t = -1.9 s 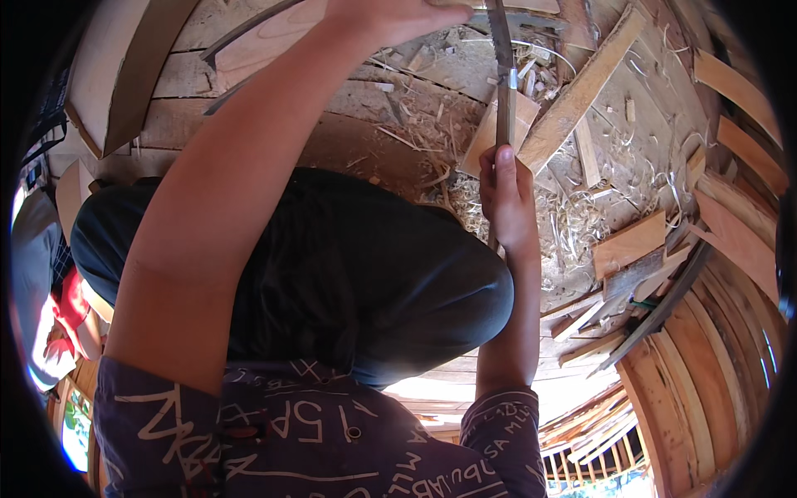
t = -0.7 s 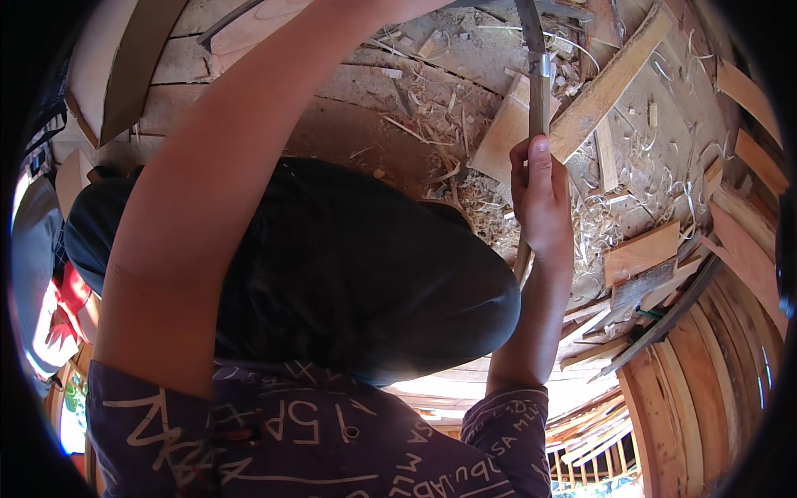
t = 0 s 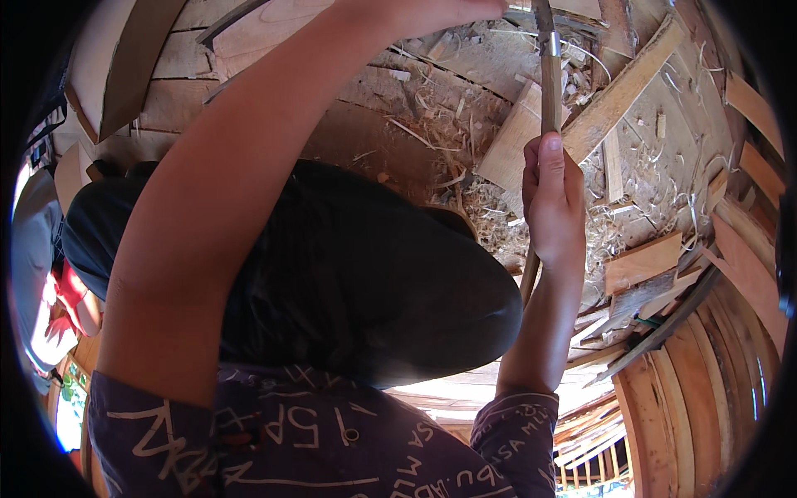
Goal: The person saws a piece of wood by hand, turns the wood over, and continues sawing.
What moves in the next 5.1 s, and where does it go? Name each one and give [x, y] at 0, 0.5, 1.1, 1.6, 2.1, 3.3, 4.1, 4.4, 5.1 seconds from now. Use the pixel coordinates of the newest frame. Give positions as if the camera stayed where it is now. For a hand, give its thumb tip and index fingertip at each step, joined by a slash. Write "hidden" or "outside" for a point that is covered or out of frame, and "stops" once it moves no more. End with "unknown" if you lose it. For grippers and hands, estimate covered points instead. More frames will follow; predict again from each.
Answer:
long-handled hand saw: [549, 45] [555, 73] [556, 94] [558, 58] [543, 7] [559, 7] [544, 267] [540, 283] [376, 345]
small rectangular wood block: hidden hidden hidden hidden hidden outside [151, 65] [189, 47] [144, 97]
left hand: [491, 1]/outside outside outside outside outside [508, 13]/outside [183, 181]/[167, 47] [189, 83]/[176, 35] [137, 124]/[153, 40]
right hand: [556, 126]/[528, 171] [550, 150]/[527, 193] [562, 169]/[528, 201] [572, 128]/[543, 172] [552, 49]/[526, 98] [549, 96]/[546, 123] [450, 315]/[452, 335] [467, 341]/[452, 333] [366, 405]/[406, 398]

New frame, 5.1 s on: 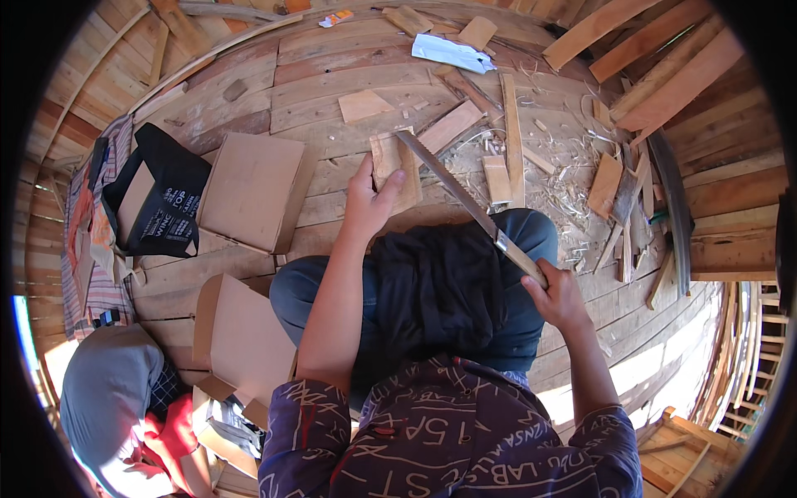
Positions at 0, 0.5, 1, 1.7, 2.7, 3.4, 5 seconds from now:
long-handled hand saw: [501, 240] [519, 249] [575, 260] [593, 267] [528, 269] [507, 242] [514, 242]
small rectangular wood block: [396, 169] [405, 175] [425, 206] [425, 209] [400, 191] [401, 154] [406, 160]
left hand: [402, 172]/[393, 155] [410, 184]/[401, 163] [431, 220]/[425, 186] [433, 228]/[418, 209] [406, 205]/[390, 195] [393, 195]/[372, 172] [386, 192]/[384, 182]
right hand: [521, 279]/[537, 278] [546, 291]/[568, 285] [602, 297]/[622, 291] [643, 287]/[654, 278] [551, 292]/[556, 284] [522, 272]/[527, 274] [524, 271]/[531, 276]

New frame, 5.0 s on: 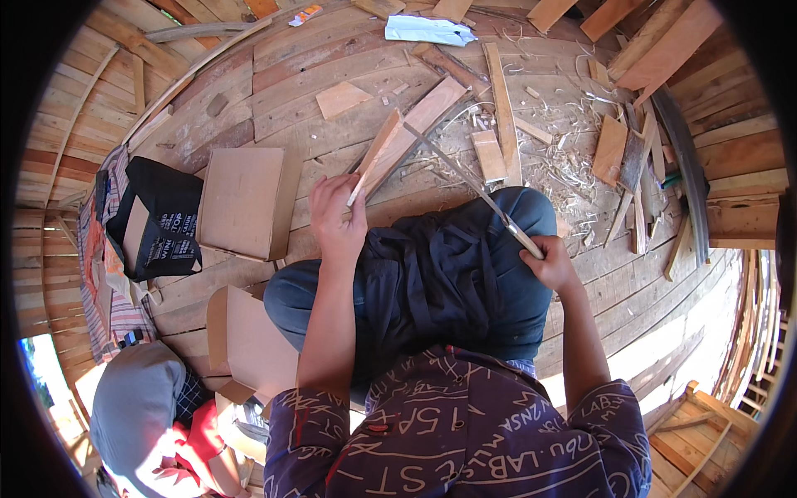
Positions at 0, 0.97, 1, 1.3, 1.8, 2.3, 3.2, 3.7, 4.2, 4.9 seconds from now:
long-handled hand saw: [509, 223] [511, 211] [511, 211] [505, 215] [502, 219] [497, 222] [490, 239] [500, 241] [500, 224] [496, 213]
small rectangular wood block: [375, 154] [385, 138] [385, 138] [376, 153] [371, 155] [369, 159] [359, 178] [366, 182] [366, 178] [351, 191]
left hand: [360, 190]/[355, 180] [367, 192]/[349, 174] [369, 192]/[348, 173] [370, 189]/[346, 169] [362, 191]/[354, 178] [360, 190]/[351, 178] [361, 196]/[355, 175] [364, 200]/[361, 180] [365, 190]/[358, 177] [342, 189]/[342, 178]

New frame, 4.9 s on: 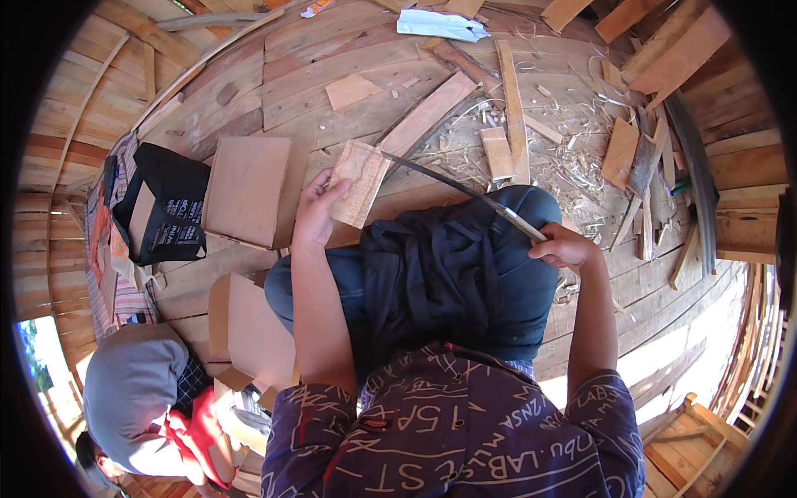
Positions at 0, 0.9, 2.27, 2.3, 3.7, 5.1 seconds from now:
long-handled hand saw: [502, 210] [504, 215] [488, 217] [488, 216] [483, 118] [459, 110]
small rectangular wood block: [356, 183] [364, 182] [407, 205] [410, 203] [411, 106] [413, 99]
left hand: [347, 180]/[348, 170] [357, 185]/[355, 181] [392, 198]/[409, 186] [394, 195]/[411, 186] [434, 121]/[398, 97] [422, 106]/[395, 97]
right hand: [528, 255]/[546, 253] [528, 257]/[541, 258] [510, 265]/[516, 278] [509, 264]/[515, 277] [499, 139]/[498, 156] [478, 133]/[483, 140]

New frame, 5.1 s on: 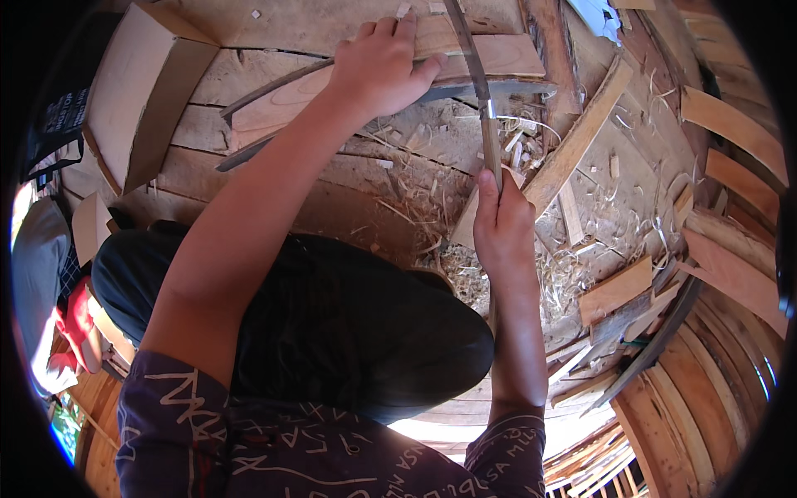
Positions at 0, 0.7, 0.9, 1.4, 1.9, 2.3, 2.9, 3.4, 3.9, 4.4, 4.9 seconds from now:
long-handled hand saw: [487, 108] [489, 101] [495, 105] [503, 109] [512, 126] [510, 116] [522, 161] [526, 164] [528, 171] [531, 173] [527, 149]
small rectangular wood block: [430, 35] [439, 42] [436, 37] [439, 42] [446, 44] [451, 45] [446, 48] hidden hidden hidden hidden
right hand: [483, 172]/[483, 178] [484, 163]/[483, 174] [491, 171]/[491, 183] [497, 175]/[495, 189] [502, 191]/[500, 206] [500, 182]/[500, 200] [504, 217]/[502, 229] [506, 221]/[505, 232] [508, 227]/[507, 242] [508, 227]/[506, 243] [508, 211]/[509, 224]

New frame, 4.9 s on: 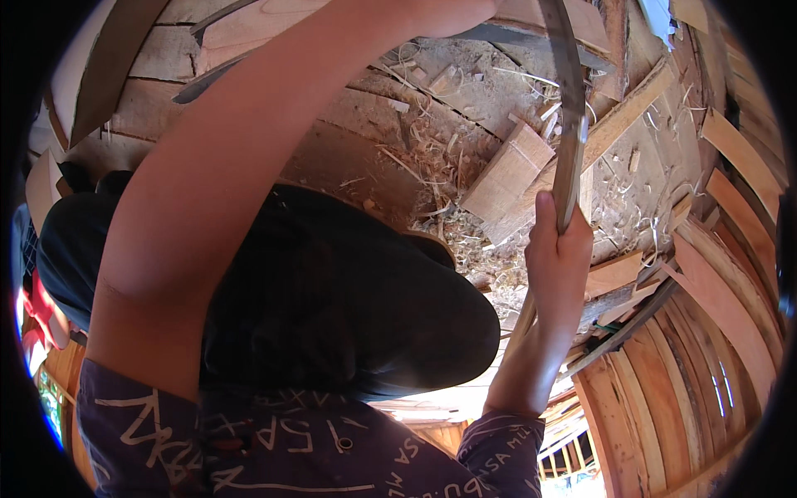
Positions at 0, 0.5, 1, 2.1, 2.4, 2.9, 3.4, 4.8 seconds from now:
long-handled hand saw: [574, 128] [570, 55] [577, 58] [580, 160] [572, 39] [581, 154] [577, 74] [582, 156]
left hand: outside outside outside [517, 1]/outside [519, 2]/outside outside [524, 11]/outside [537, 13]/outside
right hand: [541, 190]/[534, 203] [539, 125]/[531, 146] [543, 123]/[544, 157] [542, 216]/[532, 233] [542, 114]/[536, 142] [541, 217]/[529, 236] [547, 147]/[543, 180] [540, 221]/[532, 238]

